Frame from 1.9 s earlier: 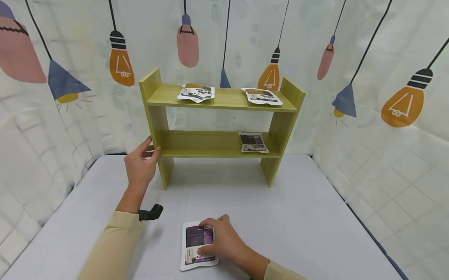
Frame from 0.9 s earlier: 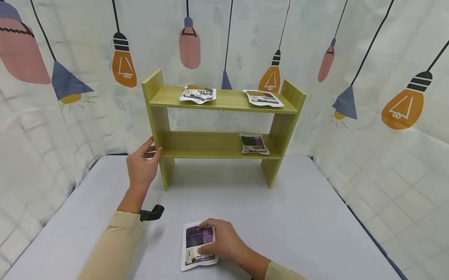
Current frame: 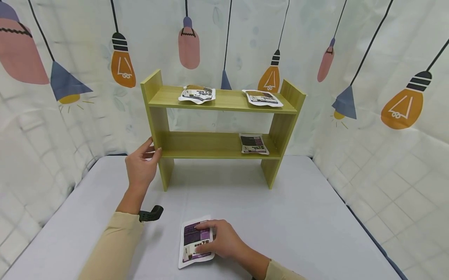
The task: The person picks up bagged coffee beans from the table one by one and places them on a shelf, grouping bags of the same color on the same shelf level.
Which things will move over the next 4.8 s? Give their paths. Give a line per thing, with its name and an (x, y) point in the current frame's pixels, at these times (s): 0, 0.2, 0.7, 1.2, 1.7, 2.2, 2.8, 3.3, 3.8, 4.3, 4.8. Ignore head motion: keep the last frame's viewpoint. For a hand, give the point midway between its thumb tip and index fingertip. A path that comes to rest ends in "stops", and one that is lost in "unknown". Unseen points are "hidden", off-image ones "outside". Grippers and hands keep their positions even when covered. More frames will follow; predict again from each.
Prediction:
purple and white coffee bean bag: (196, 242) (196, 240) (196, 228) (196, 216) (196, 208) (196, 198) (194, 189) (193, 182) (192, 175) (193, 170) (192, 167)
right hand: (186, 243) (187, 241) (188, 229) (189, 218) (190, 209) (190, 199) (189, 189) (187, 183) (187, 175) (187, 170) (186, 169)

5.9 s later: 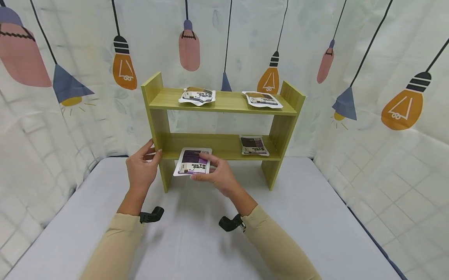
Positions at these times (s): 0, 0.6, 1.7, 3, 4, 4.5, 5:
purple and white coffee bean bag: (193, 162) (194, 158) (193, 153) (194, 149) stops
right hand: (187, 167) (188, 164) (187, 158) (187, 154) stops

